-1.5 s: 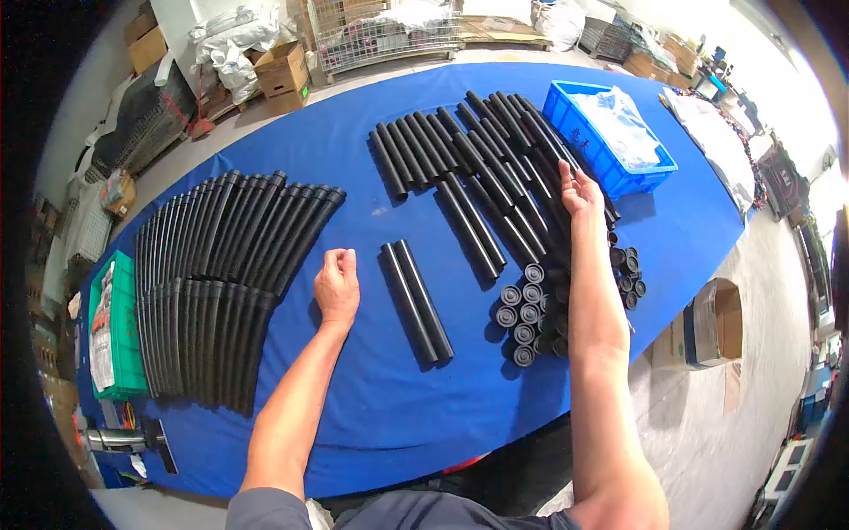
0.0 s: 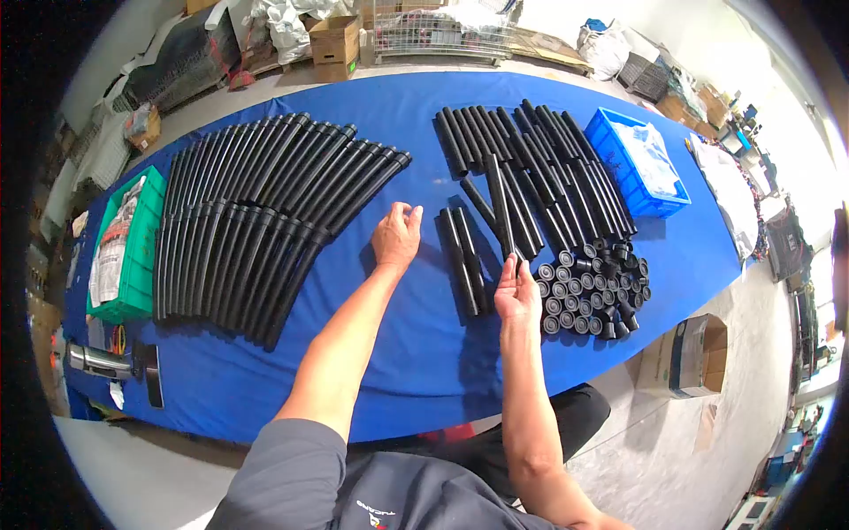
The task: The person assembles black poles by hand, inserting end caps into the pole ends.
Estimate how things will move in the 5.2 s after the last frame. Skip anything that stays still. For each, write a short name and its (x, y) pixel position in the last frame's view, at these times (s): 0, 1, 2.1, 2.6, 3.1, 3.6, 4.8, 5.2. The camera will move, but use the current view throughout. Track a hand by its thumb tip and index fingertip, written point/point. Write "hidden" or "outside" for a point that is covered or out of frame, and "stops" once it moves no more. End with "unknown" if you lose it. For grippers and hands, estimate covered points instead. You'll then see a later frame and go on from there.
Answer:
black pole: hidden hidden hidden hidden (535, 156) (538, 141) (440, 263) (435, 277)
black pole: hidden hidden hidden hidden (542, 155) (545, 139) (458, 263) (449, 276)
black pole: (496, 205) (491, 229) stops
black pole: (505, 204) (502, 225) stops
left hand: (419, 209)/(406, 210) (443, 244)/(436, 226) (447, 240)/(437, 226) (446, 239)/(437, 225) (447, 238)/(436, 225) (446, 239)/(435, 226) (399, 282)/(380, 256) (442, 314)/(438, 284)
right hand: (528, 260)/(518, 260) (523, 289)/(523, 282) (569, 191)/(556, 198) (559, 190)/(547, 192) (560, 186)/(548, 186) (571, 181)/(560, 179) (513, 312)/(501, 311) (475, 324)/(463, 318)

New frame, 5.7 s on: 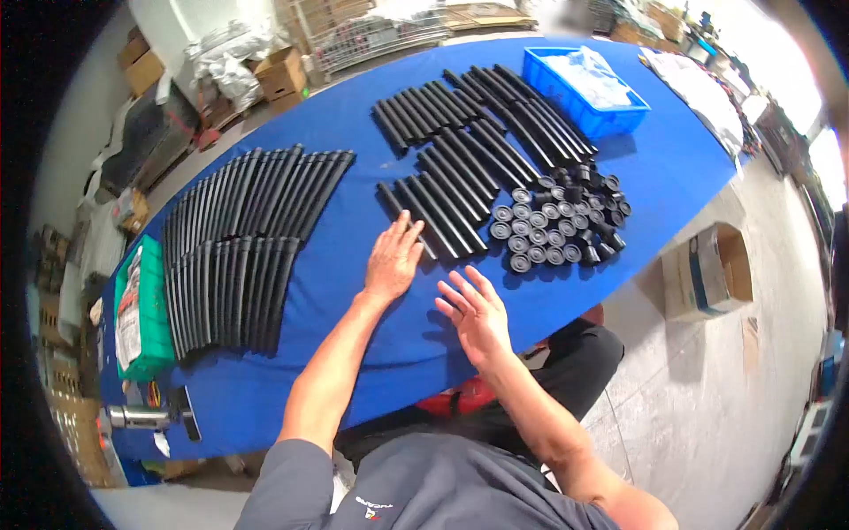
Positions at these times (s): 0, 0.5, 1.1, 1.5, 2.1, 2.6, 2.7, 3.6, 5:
black pole: (405, 221) (401, 225) (400, 227) (407, 227) (385, 238) (382, 249) (377, 259) (378, 306) (385, 348)
round black end cap: hidden hidden (580, 177) (434, 312) (425, 273) (425, 272) (424, 272) hidden (429, 262)
left hand: (419, 246)/(419, 222) (418, 244)/(411, 231) (424, 247)/(419, 235) (426, 244)/(428, 231) (396, 246)/(395, 241) (400, 253)/(390, 251) (396, 263)/(387, 263) (383, 321)/(393, 305) (374, 368)/(369, 349)
right hand: (469, 281)/(466, 268) (573, 188)/(577, 175) (568, 181)/(584, 166) (438, 317)/(425, 301) (421, 283)/(433, 263) (421, 284)/(428, 260) (422, 286)/(427, 262) (433, 274)/(424, 240) (400, 358)/(375, 336)

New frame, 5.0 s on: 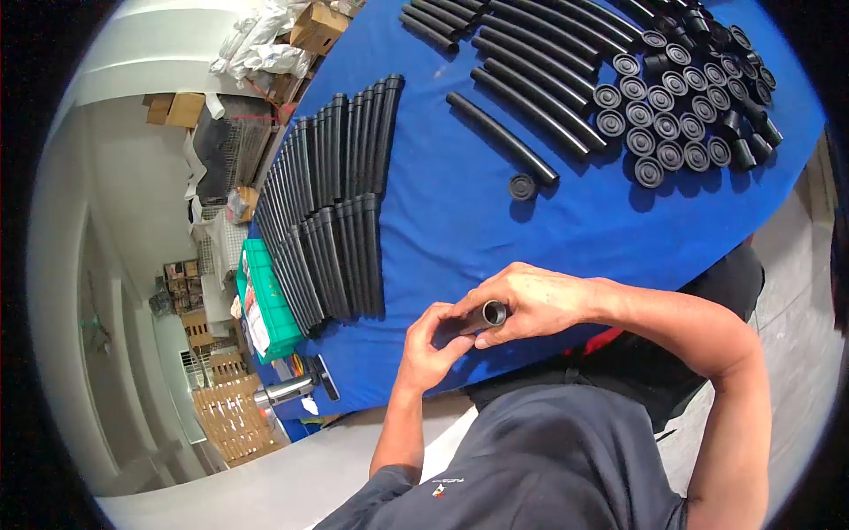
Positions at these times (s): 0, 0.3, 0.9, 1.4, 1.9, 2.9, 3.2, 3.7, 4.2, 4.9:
black pole: (475, 319) (473, 318) (479, 317) (478, 314) (421, 327) (471, 323) (468, 326) (462, 328) (472, 318) (418, 250)
left hand: (470, 338)/(464, 314) (465, 339)/(469, 313) (470, 345)/(465, 320) (472, 347)/(471, 319) (422, 340)/(419, 309) (468, 340)/(456, 317) (464, 349)/(464, 325) (467, 347)/(462, 321) (459, 336)/(454, 309) (448, 242)/(449, 225)
right hand: (483, 343)/(454, 314) (489, 338)/(468, 319) (485, 341)/(475, 319) (484, 337)/(475, 318) (480, 358)/(458, 302) (490, 339)/(454, 320) (489, 342)/(464, 328) (484, 336)/(479, 325) (478, 330)/(478, 307) (494, 219)/(482, 171)

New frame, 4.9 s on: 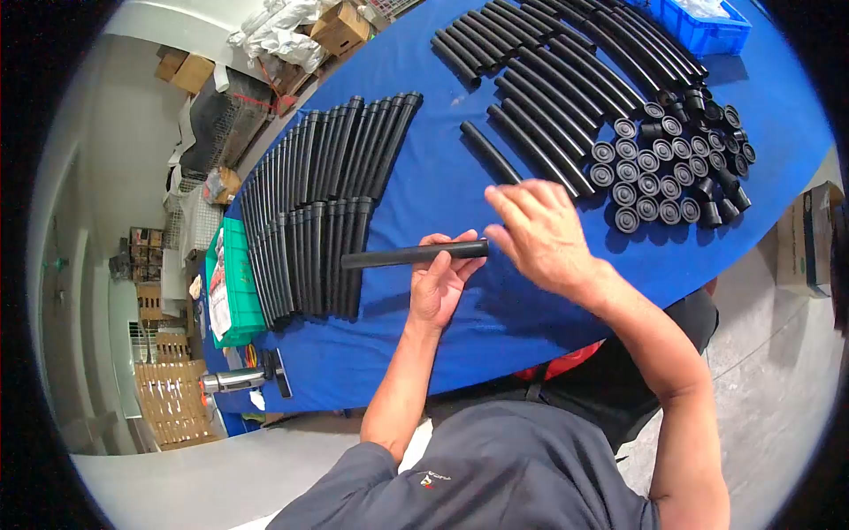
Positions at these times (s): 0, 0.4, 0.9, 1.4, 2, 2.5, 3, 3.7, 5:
black pole: (415, 254) (409, 252) (391, 276) (398, 274) (470, 255) (482, 257) (489, 252) (489, 257) (482, 258)
round black end cap: hidden hidden (476, 262) (480, 263) (552, 271) (558, 268) (544, 268) (547, 269) (543, 277)
left hand: (444, 252)/(447, 237) (428, 252)/(436, 238) (414, 273)/(416, 258) (421, 270)/(423, 257) (489, 269)/(498, 244) (451, 258)/(460, 241) (450, 252)/(463, 229) (449, 255)/(455, 236) (459, 257)/(464, 239)
right hand: (492, 237)/(492, 193) (512, 232)/(503, 211) (471, 280)/(466, 251) (473, 279)/(468, 250) (527, 286)/(531, 257) (538, 279)/(539, 255) (542, 284)/(546, 259) (541, 281)/(544, 266) (530, 285)/(530, 265)

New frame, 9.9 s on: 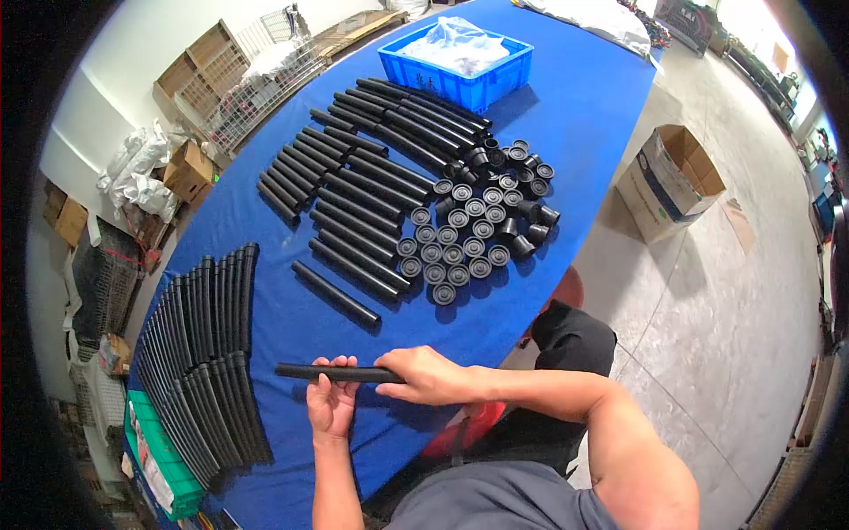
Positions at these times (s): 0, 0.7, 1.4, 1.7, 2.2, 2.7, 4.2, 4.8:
right hand: (388, 391)/(380, 367) (385, 390)/(397, 374) (384, 382)/(377, 359) (380, 380)/(382, 363) (378, 387)/(383, 372) (384, 385)/(381, 364) stops

